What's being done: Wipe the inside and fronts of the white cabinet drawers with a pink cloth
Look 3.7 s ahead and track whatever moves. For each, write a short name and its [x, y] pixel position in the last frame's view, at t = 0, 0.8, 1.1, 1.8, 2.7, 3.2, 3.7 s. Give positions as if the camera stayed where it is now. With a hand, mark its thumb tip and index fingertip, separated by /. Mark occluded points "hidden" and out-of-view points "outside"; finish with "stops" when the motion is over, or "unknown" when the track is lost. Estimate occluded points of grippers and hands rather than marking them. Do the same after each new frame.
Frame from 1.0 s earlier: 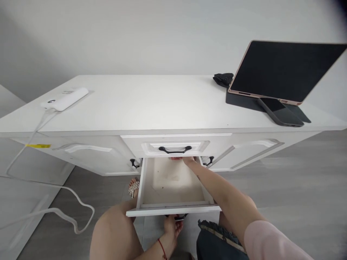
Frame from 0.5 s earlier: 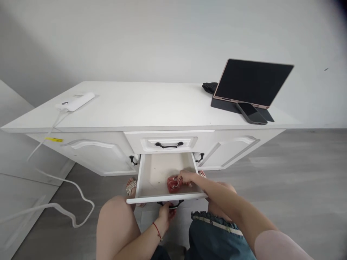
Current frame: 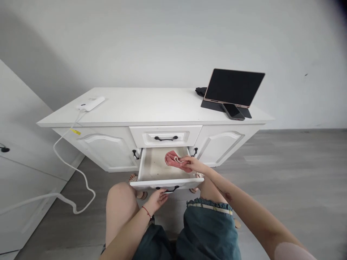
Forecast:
pink cloth: [176, 160] [168, 184] [147, 185] [159, 185] [191, 186] [160, 192] [149, 190]
left hand: [166, 190]/[165, 188] [164, 199]/[161, 190] [163, 188]/[164, 183] [166, 197]/[164, 190] [167, 198]/[163, 190] unknown
right hand: [184, 165]/[177, 164] [176, 189]/[165, 186] [151, 193]/[143, 188] [161, 194]/[158, 192] [185, 186]/[188, 185] [160, 191]/[164, 190] [151, 189]/[152, 185]

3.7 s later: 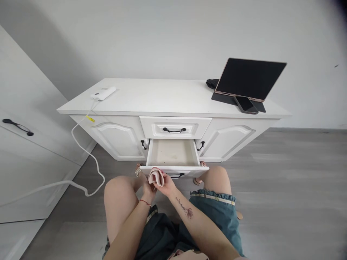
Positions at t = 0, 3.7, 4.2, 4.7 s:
pink cloth: [156, 177] [223, 161] [220, 165] [229, 176]
left hand: [152, 179]/[152, 177] [169, 148]/[166, 148] [171, 129]/[170, 128] [172, 133]/[170, 133]
right hand: [158, 176]/[159, 172] [225, 159]/[223, 158] [218, 170]/[224, 163] [233, 174]/[228, 175]

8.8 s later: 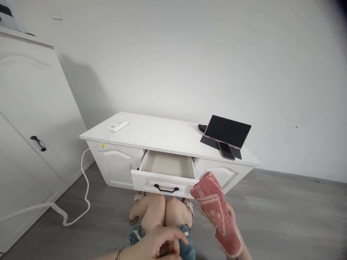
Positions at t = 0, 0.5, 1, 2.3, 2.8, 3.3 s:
pink cloth: hidden [213, 204] [160, 164] [150, 164] [153, 160] [156, 156]
white drawer with black handle: [167, 178] [167, 178] [167, 178] [165, 187] stops
left hand: [180, 254]/[185, 243] [153, 218]/[156, 215] [171, 203]/[171, 202] [167, 198]/[167, 203] [166, 197]/[167, 204] [167, 197]/[166, 202]

